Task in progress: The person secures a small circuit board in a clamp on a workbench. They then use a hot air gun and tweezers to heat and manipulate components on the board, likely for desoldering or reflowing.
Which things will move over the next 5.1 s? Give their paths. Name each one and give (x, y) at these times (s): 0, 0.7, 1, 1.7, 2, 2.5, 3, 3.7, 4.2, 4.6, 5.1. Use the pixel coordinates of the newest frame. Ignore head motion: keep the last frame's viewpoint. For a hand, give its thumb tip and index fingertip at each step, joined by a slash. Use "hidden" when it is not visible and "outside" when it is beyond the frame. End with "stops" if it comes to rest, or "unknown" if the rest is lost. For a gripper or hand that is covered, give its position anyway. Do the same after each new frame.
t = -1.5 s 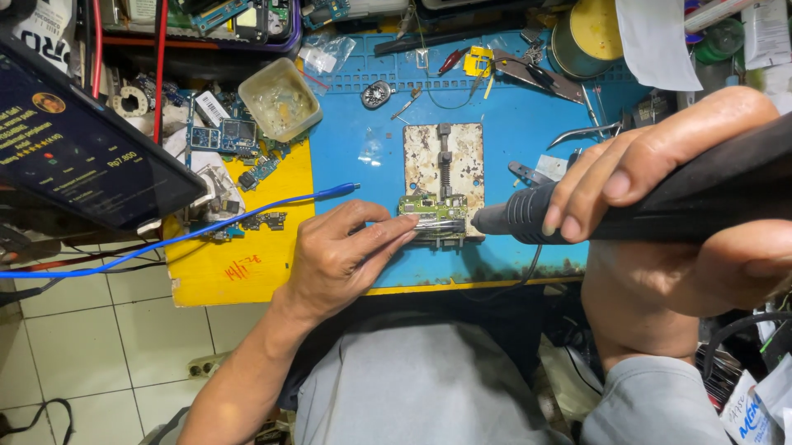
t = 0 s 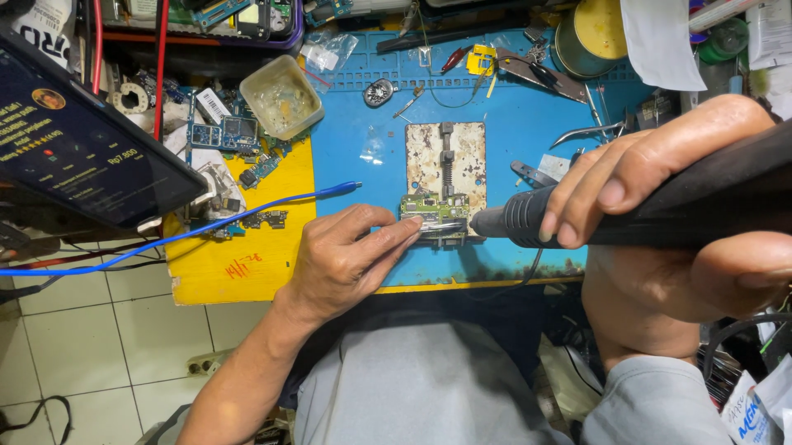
black hot air gun: (656, 205) (651, 203) (649, 201) (646, 200) stops
right hand: (750, 256)/(623, 194) (747, 253)/(619, 197) (740, 252)/(618, 198) (729, 248)/(618, 198) (728, 243)/(623, 193) (734, 257)/(626, 188) (743, 268)/(630, 188) (744, 264)/(632, 191) (751, 270)/(636, 190) (745, 276)/(631, 189) (741, 268)/(632, 189)

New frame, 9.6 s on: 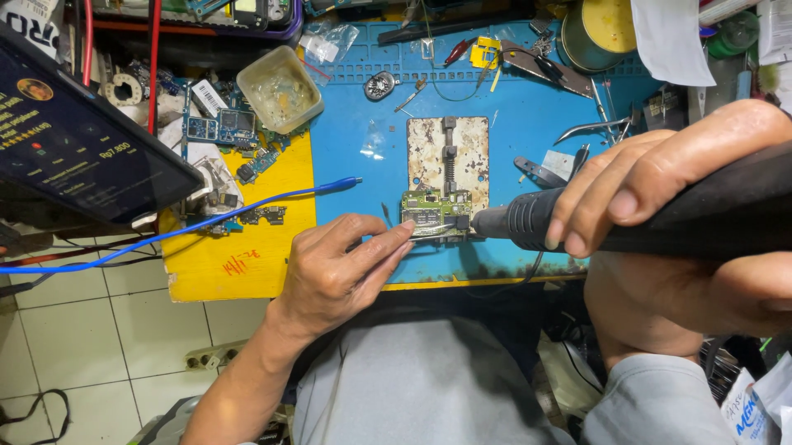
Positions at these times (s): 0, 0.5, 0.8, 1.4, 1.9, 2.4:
metal tweezers: (413, 232) (416, 237) (423, 239) (421, 238) (426, 231) (429, 227)
left hand: (409, 240)/(410, 228) (411, 243)/(412, 228) (418, 249)/(419, 236) (415, 246)/(416, 233) (420, 240)/(422, 225) (425, 234)/(426, 221)
right hand: (761, 279)/(641, 200) (686, 253)/(644, 210) (767, 304)/(645, 208) (751, 297)/(643, 207) (772, 293)/(655, 208) (780, 298)/(656, 208)

